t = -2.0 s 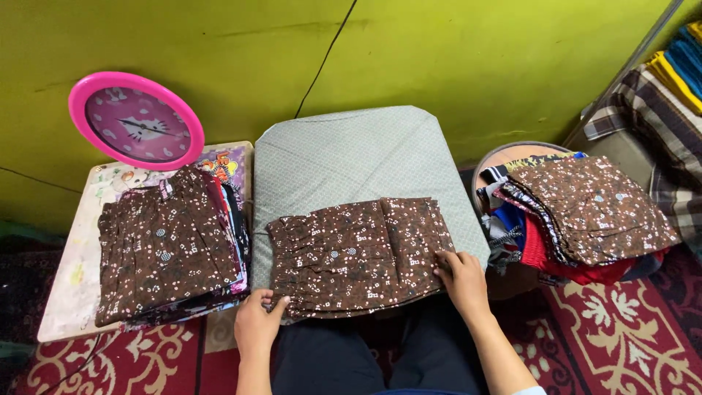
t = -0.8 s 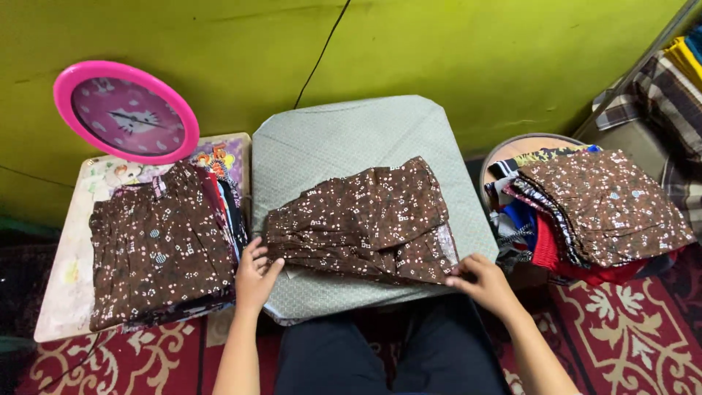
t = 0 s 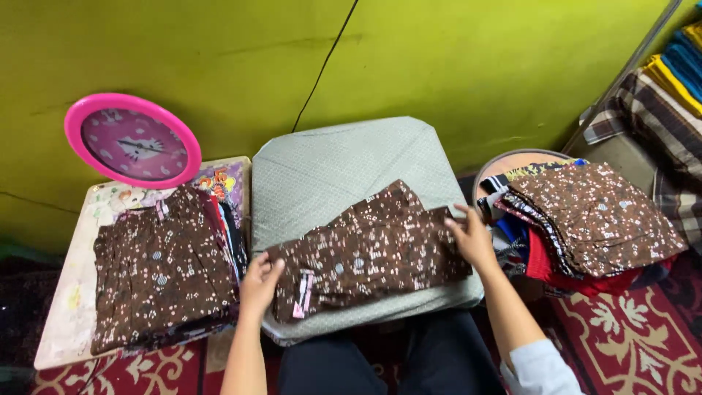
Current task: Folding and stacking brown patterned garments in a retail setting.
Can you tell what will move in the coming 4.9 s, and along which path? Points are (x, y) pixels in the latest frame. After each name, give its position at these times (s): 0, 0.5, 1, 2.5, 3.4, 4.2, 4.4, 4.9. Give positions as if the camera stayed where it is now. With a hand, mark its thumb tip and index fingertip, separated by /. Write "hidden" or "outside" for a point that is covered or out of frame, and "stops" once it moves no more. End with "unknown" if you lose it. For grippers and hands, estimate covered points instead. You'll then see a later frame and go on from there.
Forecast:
brown patterned shorts: (362, 252) (365, 251) (362, 251) (343, 228) (345, 224) (347, 225) (348, 223) (349, 220)
left hand: (281, 263)/(266, 257) (291, 290)/(263, 262) (281, 304)/(262, 273) (297, 298)/(293, 287) (429, 324)/(413, 276) (363, 287)/(343, 228) (360, 285)/(332, 239) (358, 282)/(328, 241)
right hand: (444, 223)/(453, 207) (464, 243)/(463, 228) (468, 253)/(468, 235) (475, 270)/(463, 250) (452, 197)/(451, 180) (399, 264)/(414, 232) (369, 275)/(379, 235) (406, 239)/(420, 210)

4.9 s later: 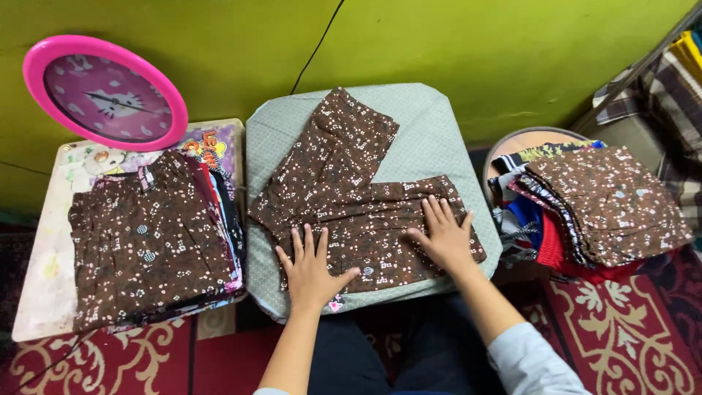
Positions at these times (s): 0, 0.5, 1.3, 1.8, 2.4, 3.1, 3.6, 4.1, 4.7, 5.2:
brown patterned shorts: (348, 208) (346, 209) (354, 214) (365, 226) (372, 230) (370, 232) (365, 233) (372, 255) (372, 119) (358, 194)
left hand: (355, 275)/(325, 231) (354, 276)/(324, 233) (340, 262)/(307, 233) (348, 264)/(320, 239) (339, 246)/(322, 202) (343, 246)/(316, 198) (344, 246)/(317, 197) (324, 227)/(300, 203) (265, 151)/(265, 129) (307, 267)/(320, 261)
right hand: (407, 231)/(422, 201) (357, 241)/(365, 202) (382, 207)/(385, 206) (426, 221)/(435, 212) (390, 224)/(386, 210) (361, 221)/(375, 190) (399, 174)/(402, 152) (421, 223)/(424, 206) (442, 148)/(468, 115) (471, 239)/(465, 221)

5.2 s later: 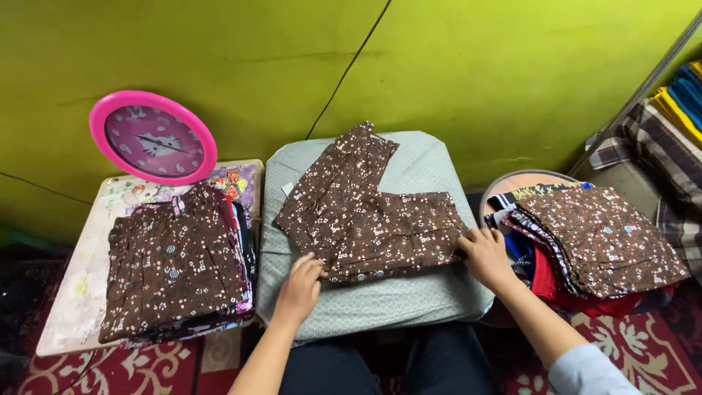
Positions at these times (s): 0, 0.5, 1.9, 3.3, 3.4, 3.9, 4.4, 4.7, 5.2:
brown patterned shorts: (362, 217) (357, 235) (358, 241) (380, 259) (379, 259) (381, 257) (380, 257) (385, 257) (377, 258)
left hand: (313, 281)/(324, 276) (324, 273)/(326, 267) (361, 290)/(340, 255) (365, 274)/(336, 236) (364, 275)/(337, 237) (364, 279)/(335, 233) stops
right hand: (468, 263)/(461, 246) (428, 266)/(433, 253) (408, 216)/(400, 204) (453, 247)/(457, 237) (462, 246)/(460, 239) (385, 241)/(384, 227) (415, 233)/(427, 206) (350, 272)/(347, 236) (406, 207)/(406, 191)

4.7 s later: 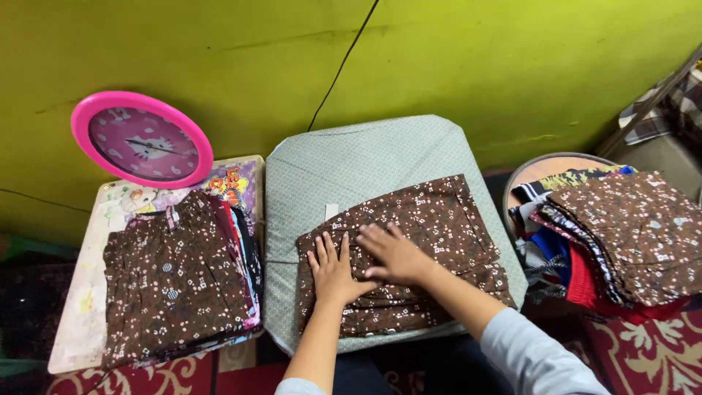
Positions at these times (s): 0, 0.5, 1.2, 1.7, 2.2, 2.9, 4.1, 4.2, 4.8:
brown patterned shorts: (400, 261) (391, 260) (392, 291) (387, 148) (369, 223) (372, 245) (373, 250) (375, 249) (393, 265)
left hand: (376, 287)/(344, 236) (377, 285)/(343, 234) (321, 266)/(321, 254) (292, 199)/(288, 188) (322, 303)/(325, 294) (353, 295)/(335, 264) (356, 298)/(340, 268) (355, 296)/(338, 268) (341, 292)/(335, 286)
right hand: (363, 279)/(359, 238) (422, 202)/(420, 184) (463, 310)/(462, 281) (449, 173)/(468, 148) (482, 267)/(475, 259) (367, 320)/(367, 275) (407, 226)/(394, 211) (409, 228)/(395, 208) (438, 273)/(443, 261)

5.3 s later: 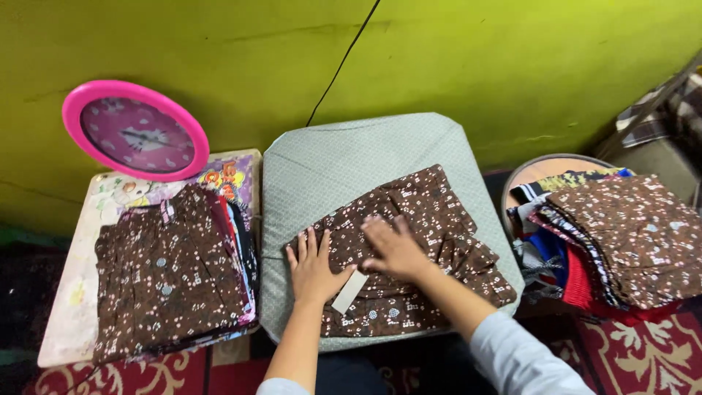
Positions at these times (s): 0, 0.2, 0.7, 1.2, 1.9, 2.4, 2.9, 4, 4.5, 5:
brown patterned shorts: (400, 255) (396, 254) (400, 255) (391, 262) (393, 247) (365, 208) (371, 249) stops
left hand: (353, 268)/(326, 232) (354, 270)/(328, 232) (354, 268)/(327, 232) (333, 255)/(317, 231) (301, 219)/(301, 215) (316, 263)/(321, 260) (326, 350)/(330, 337) (371, 307)/(349, 265) (374, 305)/(352, 264) (367, 302)/(358, 269)
right hand: (362, 264)/(363, 226) (415, 214)/(431, 189) (372, 234)/(373, 203) (427, 189)/(412, 183) (473, 208)/(470, 188) (482, 228)/(479, 222) (529, 317)/(518, 292) (364, 310)/(369, 262) (436, 241)/(454, 218) (409, 201)/(394, 184)

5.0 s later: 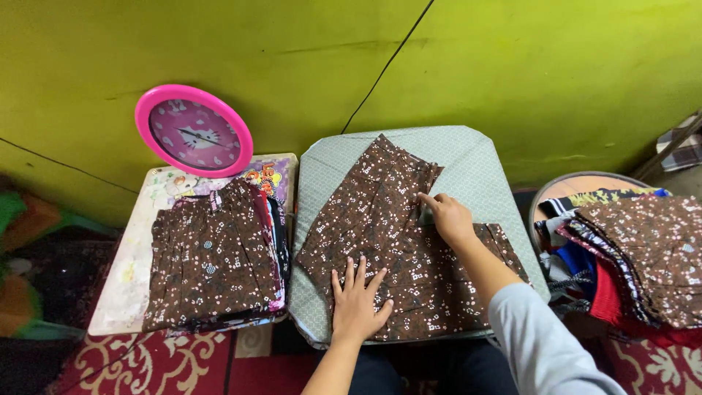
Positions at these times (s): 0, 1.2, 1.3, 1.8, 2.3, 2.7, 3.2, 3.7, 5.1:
brown patterned shorts: (395, 248) (433, 264) (437, 266) (436, 264) (429, 263) (428, 262) (425, 263) (395, 241) (400, 292)
left hand: (389, 302)/(382, 270) (384, 284)/(363, 243) (392, 282)/(367, 243) (394, 281)/(367, 241) (394, 277)/(367, 239) (394, 277)/(368, 241) (359, 238)/(353, 235) (329, 275)/(306, 258) (302, 352)/(303, 331)
right hand: (435, 208)/(422, 192) (376, 277)/(376, 250) (395, 269)/(397, 238) (415, 246)/(426, 216) (436, 226)/(445, 196) (465, 248)/(464, 220) (509, 261)/(513, 257) (489, 262)/(497, 250) outside/(551, 394)

